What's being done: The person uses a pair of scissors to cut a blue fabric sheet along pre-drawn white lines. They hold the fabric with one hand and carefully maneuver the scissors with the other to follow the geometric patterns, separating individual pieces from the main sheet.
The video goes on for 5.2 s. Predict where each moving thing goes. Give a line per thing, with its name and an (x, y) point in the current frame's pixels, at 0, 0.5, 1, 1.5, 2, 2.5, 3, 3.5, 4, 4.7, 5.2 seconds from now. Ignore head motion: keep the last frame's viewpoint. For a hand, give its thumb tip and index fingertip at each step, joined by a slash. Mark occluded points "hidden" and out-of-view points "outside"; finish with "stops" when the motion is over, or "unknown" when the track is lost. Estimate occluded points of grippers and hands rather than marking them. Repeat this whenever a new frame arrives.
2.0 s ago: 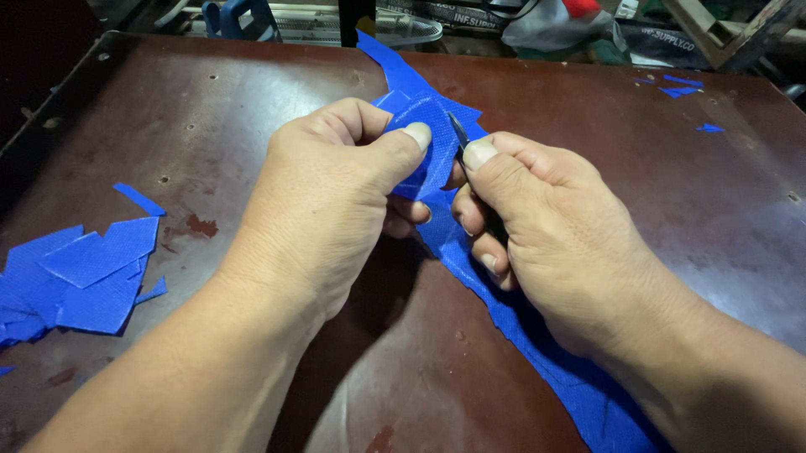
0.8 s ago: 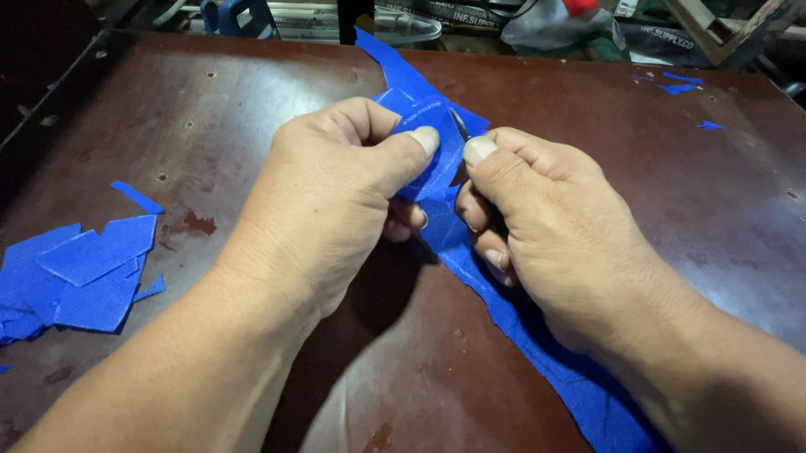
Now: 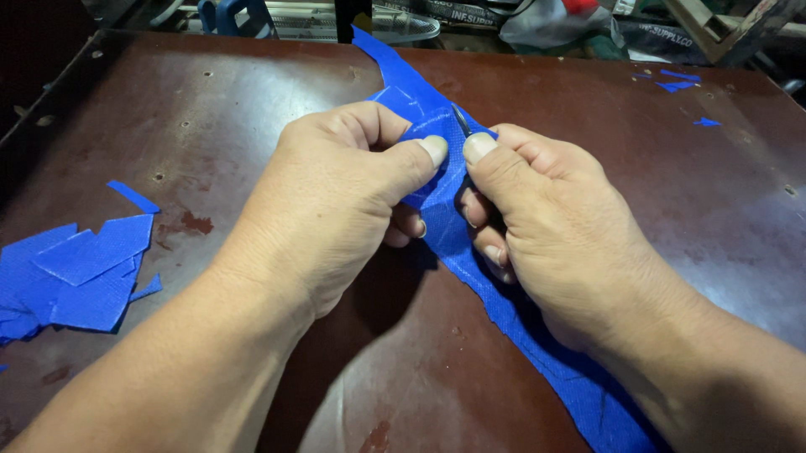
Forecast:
small black scissors: (479, 166) (518, 191) (525, 162) (514, 196) (485, 203) stops
small blue fabric piece: (436, 151) (420, 137) (435, 174) (420, 119) (400, 111) (406, 113) (408, 116) (408, 118) (408, 119) (413, 123) (413, 125)
left hand: (440, 142)/(424, 168) (427, 148)/(413, 147) (432, 187)/(440, 139) (417, 128)/(407, 145) (406, 125)/(396, 130) (416, 134)/(402, 134) (422, 137)/(407, 135) (422, 137)/(407, 133) (422, 140)/(407, 138) (431, 146)/(415, 148) (426, 144)/(407, 151)
right hand: (468, 137)/(482, 203) (514, 94)/(465, 127) (464, 166)/(483, 158) (515, 100)/(468, 152) (482, 134)/(437, 175) (475, 138)/(438, 177) (475, 137)/(440, 175) (473, 140)/(440, 178) (471, 141)/(442, 177) (468, 141)/(462, 211) (470, 144)/(446, 183)

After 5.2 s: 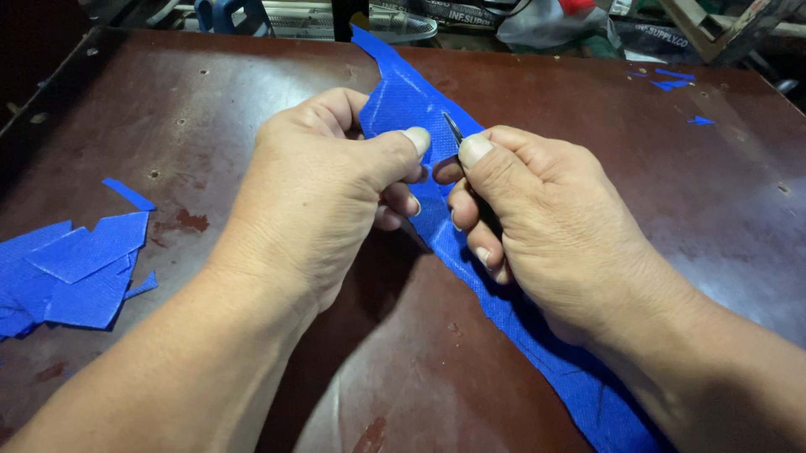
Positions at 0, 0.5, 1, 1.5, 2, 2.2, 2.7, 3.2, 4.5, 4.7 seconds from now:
small black scissors: (477, 198) (478, 196) (481, 196) (485, 197) (495, 198) (485, 205) (474, 202) (464, 202) stops
small blue fabric piece: (408, 121) (413, 125) (415, 124) (424, 134) (393, 116) (411, 104) (395, 105) (404, 110) stops
left hand: (421, 140)/(402, 146) (430, 147)/(418, 147) (431, 145)/(415, 149) (442, 163)/(430, 160) (420, 143)/(425, 141) (414, 119)/(402, 145) (393, 105)/(378, 142) (404, 111)/(387, 147) (405, 113)/(384, 145) (404, 111)/(380, 145)
right hand: (465, 140)/(441, 179) (465, 136)/(460, 203) (467, 138)/(463, 204) (472, 134)/(462, 187) (495, 117)/(444, 157) (471, 141)/(449, 208) (463, 143)/(426, 187) (451, 150)/(426, 194) stops

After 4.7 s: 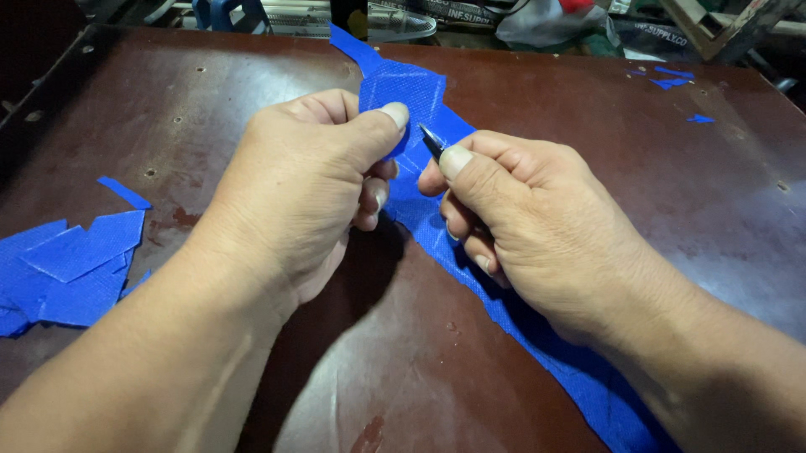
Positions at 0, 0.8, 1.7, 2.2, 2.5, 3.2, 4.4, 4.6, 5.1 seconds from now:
small black scissors: (463, 201) (476, 197) (469, 205) (463, 211) (460, 211) (461, 213) (491, 190) (484, 204) (456, 163)
small blue fabric piece: (403, 107) (385, 102) (401, 108) (399, 102) (406, 106) (414, 113) (409, 103) (398, 95) (401, 102)
left hand: (402, 108)/(377, 142) (393, 116)/(369, 140) (383, 95)/(368, 125) (370, 85)/(361, 125) (380, 92)/(365, 131) (390, 96)/(375, 134) (407, 118)/(385, 122) (392, 112)/(363, 110) (409, 118)/(383, 126)
right hand: (447, 148)/(425, 193) (464, 140)/(426, 180) (454, 151)/(423, 190) (443, 155)/(413, 202) (441, 156)/(414, 203) (439, 157)/(416, 203) (453, 148)/(445, 172) (461, 145)/(426, 169) (445, 154)/(427, 177)

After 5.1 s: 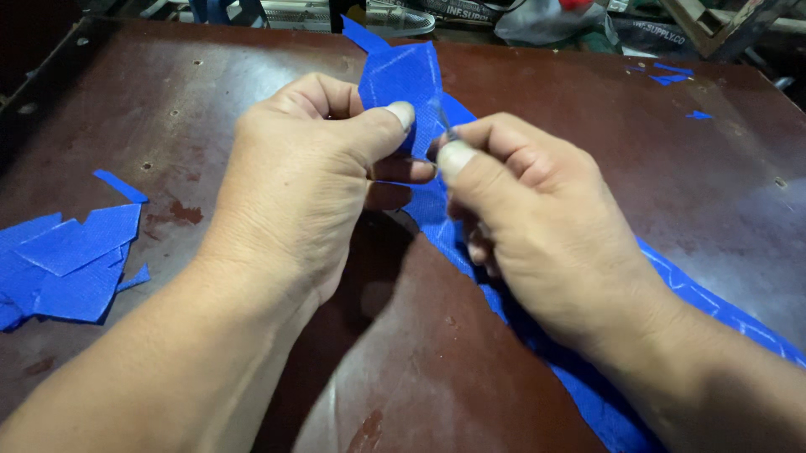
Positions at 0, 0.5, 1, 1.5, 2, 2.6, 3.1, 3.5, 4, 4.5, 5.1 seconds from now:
small black scissors: (456, 157) (482, 155) (467, 171) (461, 178) (457, 143) (446, 153) (449, 152) (482, 131) (484, 181) (480, 189) (478, 194)
small blue fabric piece: (402, 94) (401, 103) (400, 107) (391, 108) (394, 108) (401, 110) (407, 112) (397, 112) (395, 108) (415, 126) (421, 144)
long blue fabric sheet with white lines: (501, 289) (501, 282) (623, 254) (622, 250) (637, 260) (638, 259) (640, 260) (657, 263) (521, 293) stops
left hand: (409, 111)/(383, 119) (405, 119)/(377, 122) (402, 136)/(376, 137) (405, 141)/(401, 100) (399, 130)/(391, 105) (405, 130)/(402, 118) (412, 131)/(416, 114) (395, 127)/(394, 107) (399, 111)/(393, 113) (412, 107)/(400, 126) (419, 103)/(398, 144)
right hand: (446, 148)/(427, 171) (446, 162)/(430, 109) (423, 186)/(407, 123) (415, 198)/(403, 121) (443, 159)/(440, 151) (432, 180)/(419, 160) (441, 171)/(424, 161) (465, 148)/(463, 151) (476, 133)/(445, 155) (472, 128)/(460, 204) (465, 132)/(462, 212)

